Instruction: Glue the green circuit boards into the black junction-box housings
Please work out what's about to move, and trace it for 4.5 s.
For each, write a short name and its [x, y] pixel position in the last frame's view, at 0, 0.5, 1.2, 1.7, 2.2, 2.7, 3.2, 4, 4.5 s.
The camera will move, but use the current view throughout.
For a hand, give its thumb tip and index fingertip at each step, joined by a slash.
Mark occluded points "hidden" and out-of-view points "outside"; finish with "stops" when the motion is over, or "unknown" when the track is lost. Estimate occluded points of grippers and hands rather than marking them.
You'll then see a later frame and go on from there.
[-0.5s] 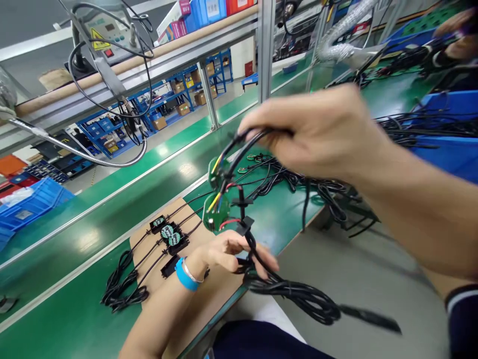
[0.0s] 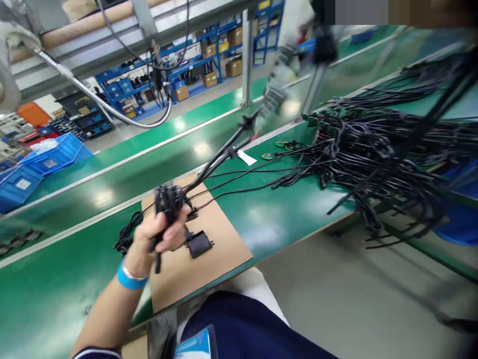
round green circuit board with black cables: [282, 75] [218, 267] [220, 264] [199, 243] [197, 247] [204, 237] [207, 239] [205, 230] [205, 230]
round green circuit board with black cables: [270, 102] [209, 287] [215, 287] [195, 281] [195, 281] [195, 281] [195, 281] [194, 275] [212, 253]
left hand: [216, 218]/[238, 212] [187, 287]/[187, 293] [228, 269]/[232, 267] [200, 254]/[206, 252] [210, 255]/[210, 254] [231, 239]/[236, 231] [231, 237]/[236, 234] [229, 265]/[236, 254] [238, 254]/[242, 253]

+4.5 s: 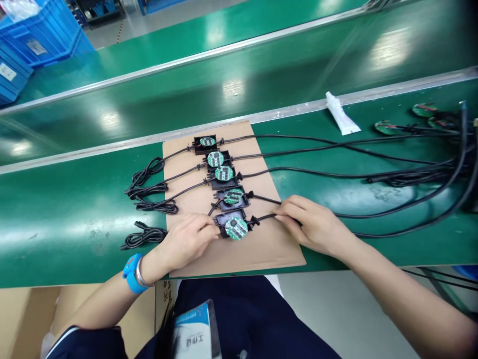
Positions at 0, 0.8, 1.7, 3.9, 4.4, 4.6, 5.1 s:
round green circuit board with black cables: [236, 228] [225, 247] [225, 245] [235, 239] stops
white glue tube: [341, 115] hidden hidden [323, 121] [245, 151] [200, 184] [194, 200]
left hand: [263, 229]/[267, 229] [209, 247]/[213, 222] [209, 235]/[213, 225] [298, 230]/[307, 215] [287, 184]/[286, 176] [277, 185]/[279, 193] [272, 198]/[274, 212]
right hand: [330, 211]/[328, 213] [275, 235]/[273, 228] [277, 233]/[273, 228] [363, 110]/[387, 112] [309, 145]/[312, 152] [276, 189]/[279, 191] [276, 195]/[276, 210]

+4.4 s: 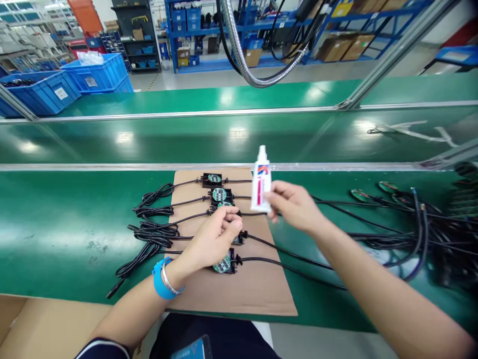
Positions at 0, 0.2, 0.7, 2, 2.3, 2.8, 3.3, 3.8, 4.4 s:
white glue tube: [261, 182] [233, 201] [227, 214] [252, 149] [254, 149] [258, 151] [264, 151] [264, 151] [263, 173]
left hand: [291, 217]/[290, 211] [283, 216]/[283, 224] [278, 226]/[276, 241] [272, 228]/[273, 228] [273, 227]/[272, 227] [273, 230]/[274, 228] [273, 236]/[275, 229] [273, 232]/[275, 226] [276, 238]/[278, 220]
right hand: [311, 188]/[313, 195] [282, 219]/[283, 222] [282, 225]/[279, 239] [279, 127]/[276, 145] [278, 128]/[275, 146] [281, 130]/[278, 149] [286, 129]/[283, 150] [286, 131]/[284, 150] [280, 159]/[284, 176]

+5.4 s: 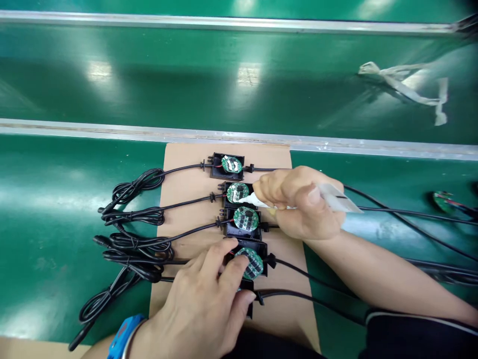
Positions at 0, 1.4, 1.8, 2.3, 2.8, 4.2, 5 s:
white glue tube: [300, 200] [303, 214] [301, 210] [315, 232] [316, 228] [320, 286] outside
left hand: [293, 282]/[297, 251] [296, 284]/[301, 248] [296, 286]/[300, 249] [296, 288]/[303, 253] [305, 308]/[309, 280] [298, 332]/[307, 288] outside
right hand: [350, 189]/[341, 205] [365, 201]/[354, 223] [356, 196]/[349, 217] [377, 226]/[366, 244] [372, 221]/[365, 237] [380, 290]/[383, 308] unknown

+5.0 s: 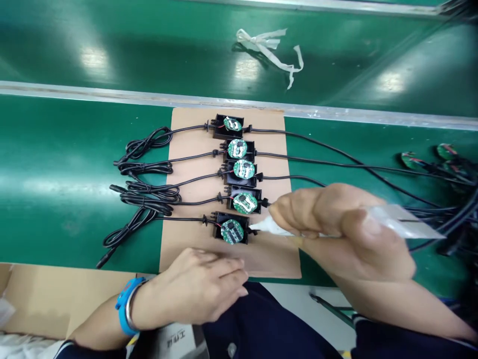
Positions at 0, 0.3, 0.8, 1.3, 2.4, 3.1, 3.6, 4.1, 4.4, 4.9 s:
round green circuit board with black cables: [232, 231] [232, 231] [232, 231] [232, 231] [232, 231] [232, 231] [217, 232] [230, 219] [235, 231] [232, 216]
white glue tube: [344, 224] [265, 267] [267, 274] [286, 257] hidden [319, 113] [344, 132] [413, 124] stops
left hand: [294, 284]/[298, 268] [274, 265]/[285, 257] [270, 261]/[283, 252] [270, 261]/[284, 251] [361, 304]/[355, 281] [322, 237]/[326, 215] [256, 224]/[261, 213] [257, 225]/[261, 215] [266, 230]/[268, 219] [269, 221]/[270, 212]
right hand: [398, 210]/[383, 235] [334, 234]/[329, 250] [329, 238]/[330, 254] [341, 228]/[341, 247] [303, 330]/[316, 286] [399, 122]/[406, 121] [411, 121]/[414, 133] [326, 233]/[313, 230] [322, 259]/[302, 244] [303, 241]/[287, 228]

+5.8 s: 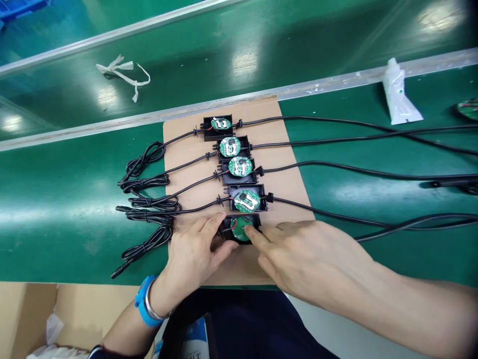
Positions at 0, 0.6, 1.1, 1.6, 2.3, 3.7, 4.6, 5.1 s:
round green circuit board with black cables: [242, 228] [242, 229] [236, 224] [233, 218] [241, 226] [237, 223] [235, 242] [235, 242]
left hand: [283, 235]/[274, 210] [277, 239]/[270, 213] [272, 227]/[275, 228] [264, 229]/[266, 236] [283, 242]/[287, 237] [293, 246]/[306, 227] [262, 221]/[269, 214] [266, 197]/[265, 202]
right hand: [313, 241]/[300, 230] [310, 241]/[293, 225] [305, 237]/[291, 228] [303, 242]/[292, 234] [327, 243]/[328, 253] [324, 226]/[306, 227] [309, 231]/[298, 220] [359, 218]/[331, 205]

